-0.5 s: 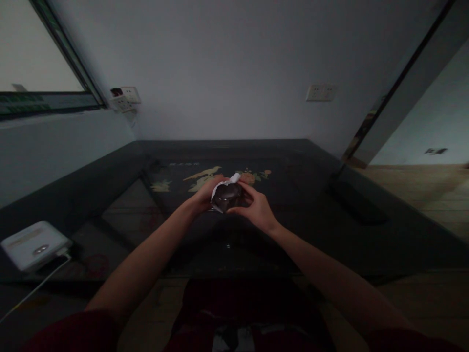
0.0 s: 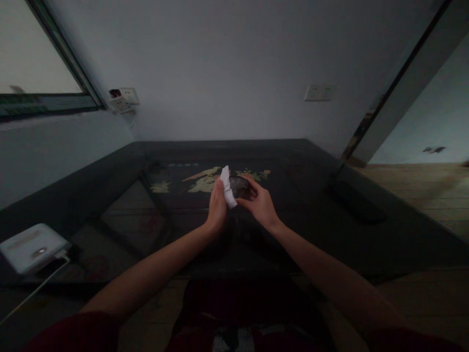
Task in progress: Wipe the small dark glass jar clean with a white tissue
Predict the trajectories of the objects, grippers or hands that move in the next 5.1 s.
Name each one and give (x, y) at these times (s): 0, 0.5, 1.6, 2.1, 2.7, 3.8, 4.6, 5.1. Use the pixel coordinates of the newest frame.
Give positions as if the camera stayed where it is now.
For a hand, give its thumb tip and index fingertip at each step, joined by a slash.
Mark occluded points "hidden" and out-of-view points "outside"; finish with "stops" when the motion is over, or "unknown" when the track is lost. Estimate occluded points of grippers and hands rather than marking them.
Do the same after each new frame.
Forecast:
left hand: (220, 180)/(229, 174) (227, 175)/(236, 176) (227, 178)/(233, 178) (227, 182)/(230, 181) (227, 185)/(233, 181) (217, 170)/(231, 165) (223, 175)/(230, 171) (224, 175)/(233, 175)
right hand: (231, 201)/(239, 177) (231, 203)/(238, 177) (238, 191)/(244, 181) (234, 195)/(238, 181) (233, 198)/(245, 174) (232, 203)/(239, 169) (232, 201)/(241, 175) (228, 208)/(236, 180)

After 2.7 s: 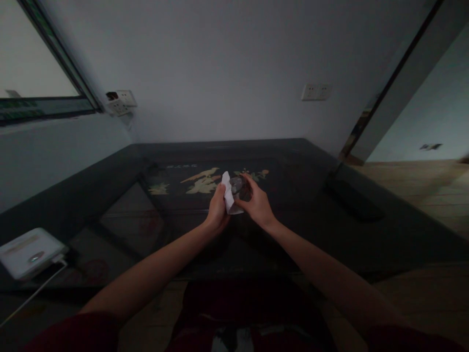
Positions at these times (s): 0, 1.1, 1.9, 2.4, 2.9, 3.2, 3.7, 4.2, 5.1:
small dark glass jar: (239, 188) (230, 186) (237, 187) (232, 194) (239, 188) (237, 188) (227, 193) (240, 188) (238, 189)
white tissue: (228, 192) (217, 184) (226, 186) (220, 186) (223, 187) (225, 187) (220, 179) (229, 191) (226, 189)
left hand: (224, 186)/(230, 182) (213, 171)/(227, 166) (219, 176)/(227, 172) (221, 177)/(229, 176) unknown
right hand: (230, 199)/(242, 175) (229, 204)/(236, 170) (228, 202)/(237, 175) (225, 209)/(233, 181) (229, 200)/(239, 180) (227, 202)/(239, 182) (224, 212)/(234, 184) (230, 199)/(243, 184) (227, 201)/(243, 186)

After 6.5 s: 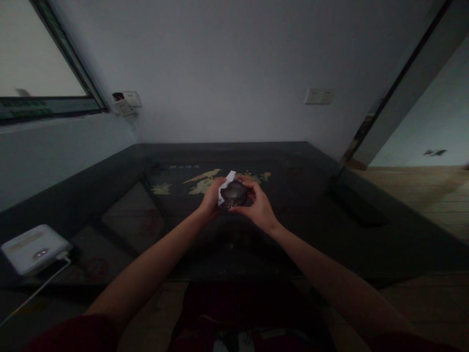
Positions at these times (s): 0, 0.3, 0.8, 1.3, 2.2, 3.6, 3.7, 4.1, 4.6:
white tissue: (224, 184) (224, 182) (228, 186) (222, 181) (229, 181) (234, 192) (234, 191) (226, 183) (230, 187)
right hand: (227, 211)/(241, 188) (228, 207)/(243, 188) (231, 205)/(246, 188) (229, 208)/(243, 188) (227, 216)/(238, 190) (232, 203)/(246, 189) (232, 204)/(246, 189) (228, 213)/(240, 190) (231, 204)/(245, 189)

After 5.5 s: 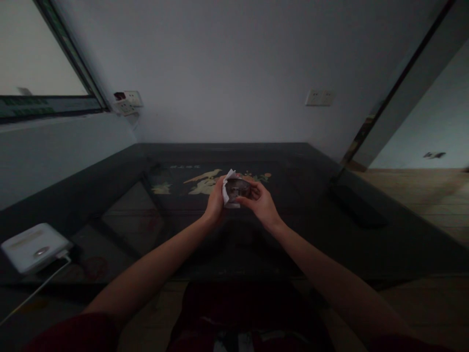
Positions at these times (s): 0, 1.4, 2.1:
small dark glass jar: (237, 189) (253, 185) (258, 191)
white tissue: (226, 190) (242, 188) (247, 191)
left hand: (225, 177)/(236, 176) (245, 193)/(249, 178) (249, 202)/(255, 184)
right hand: (234, 199)/(245, 186) (263, 178)/(252, 178) (267, 176)/(250, 180)

